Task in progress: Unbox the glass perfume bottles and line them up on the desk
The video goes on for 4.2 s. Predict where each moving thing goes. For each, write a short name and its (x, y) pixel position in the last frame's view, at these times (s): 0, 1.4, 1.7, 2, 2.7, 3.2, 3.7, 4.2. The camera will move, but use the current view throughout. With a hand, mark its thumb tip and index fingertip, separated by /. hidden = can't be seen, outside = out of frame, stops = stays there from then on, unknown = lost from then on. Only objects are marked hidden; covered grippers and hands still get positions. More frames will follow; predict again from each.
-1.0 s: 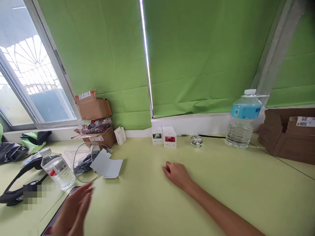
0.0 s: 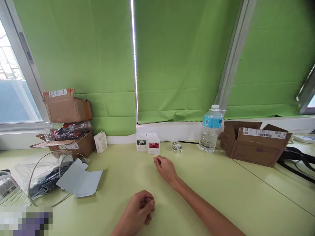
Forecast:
white perfume box with red picture: (154, 145) (157, 177) (158, 180) (156, 179) (161, 178) (155, 176) (157, 182) (157, 181)
left hand: (154, 200)/(154, 203) (151, 184)/(145, 169) (156, 179)/(160, 166) (165, 183)/(155, 163) (161, 185)/(157, 167) (165, 182)/(148, 166) (156, 174)/(151, 165) (156, 175)/(152, 162)
right hand: (156, 159)/(155, 163) (166, 173)/(157, 171) (168, 171)/(155, 167) (162, 164)/(157, 158) (168, 182)/(172, 181) (166, 168)/(161, 170) (166, 159)/(160, 159) (165, 169)/(159, 157)

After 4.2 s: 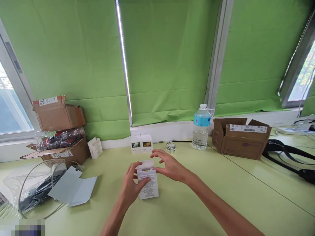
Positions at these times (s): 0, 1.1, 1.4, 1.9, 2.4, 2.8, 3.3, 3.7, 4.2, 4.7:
white cardboard box insert: (146, 172) (145, 175) (145, 174) (144, 179) (149, 180) (157, 186) (154, 188) (156, 191) stops
left hand: (147, 177)/(143, 165) (146, 180)/(137, 175) (147, 181)/(141, 174) (150, 181)/(141, 174) (148, 185)/(145, 170) (153, 189)/(144, 166) (143, 188)/(146, 180) (141, 191)/(146, 179) (140, 191)/(145, 178) (140, 190)/(146, 175)
right hand: (156, 170)/(150, 160) (158, 171)/(158, 173) (153, 175)/(149, 173) (151, 180)/(156, 190) (153, 167)/(159, 182) (158, 179)/(158, 183) (150, 178)/(154, 177) (152, 180)/(151, 181) stops

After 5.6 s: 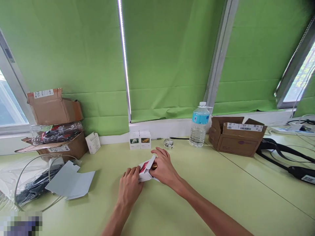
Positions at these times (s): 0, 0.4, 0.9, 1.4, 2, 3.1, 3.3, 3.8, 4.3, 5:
white perfume box with red picture: (145, 171) (147, 173) (146, 173) (150, 170) (146, 168) (126, 163) stops
round glass perfume bottle: hidden hidden hidden hidden (152, 167) (157, 181) (158, 183) (154, 182) (155, 181) (156, 181)
gold perfume cap: (154, 166) (155, 165) (156, 165) (156, 166) (158, 163) (159, 171) (159, 171) (157, 173) (158, 170) (158, 171)
white cardboard box insert: (155, 178) (157, 179) (158, 179) (157, 179) (154, 174) (143, 170) stops
left hand: (139, 179)/(142, 168) (143, 179)/(147, 167) (148, 177)/(146, 162) (146, 177)/(151, 164) (146, 174)/(149, 162) (134, 174)/(141, 161) (157, 183)/(153, 168) (157, 182)/(159, 178) (155, 181)/(156, 175) (154, 181)/(156, 175)
right hand: (150, 169)/(152, 172) (151, 168)/(152, 170) (153, 167)/(153, 170) (153, 166)/(155, 171) (158, 166)/(159, 168) (165, 174)/(164, 177) (164, 174)/(163, 177) (161, 173)/(162, 177) (160, 174)/(157, 172) (162, 172)/(156, 172)

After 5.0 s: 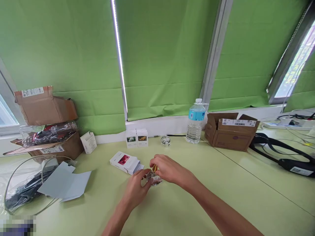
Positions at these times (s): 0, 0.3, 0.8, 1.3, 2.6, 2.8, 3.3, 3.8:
gold perfume cap: (155, 168) (155, 165) (154, 165) (161, 171) (161, 175) stops
small gold spray nozzle: hidden (154, 171) (153, 171) (149, 166) (162, 162) (162, 165) (163, 172) (163, 172)
right hand: (159, 170)/(152, 170) (160, 168)/(153, 168) (158, 166)/(152, 166) (167, 171)/(161, 170) (164, 163)/(161, 165) (169, 168)/(165, 169) (167, 173)/(165, 172) (167, 176)/(164, 175)

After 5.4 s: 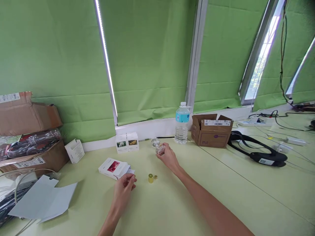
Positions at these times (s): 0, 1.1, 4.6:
right hand: (159, 155)/(162, 145) (155, 150)/(162, 143) (160, 166)/(158, 167)

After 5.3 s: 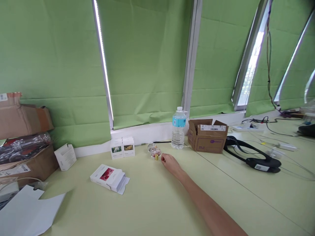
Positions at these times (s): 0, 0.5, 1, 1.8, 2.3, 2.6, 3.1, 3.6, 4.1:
white perfume box with red picture: (107, 178) (107, 178) (107, 178) (107, 178) (109, 178) (111, 177) (115, 176) (117, 172) (123, 181)
white cardboard box insert: (125, 182) (125, 182) (125, 182) (125, 182) (124, 182) (125, 182) (129, 175) (133, 165) (139, 158)
right hand: (165, 160)/(162, 162) (163, 160)/(163, 164) (162, 161)/(163, 166) (151, 160)/(153, 166) (137, 183)/(132, 180) (123, 212)/(117, 192) (123, 192)/(119, 178) (134, 167)/(133, 167) (145, 152)/(146, 155)

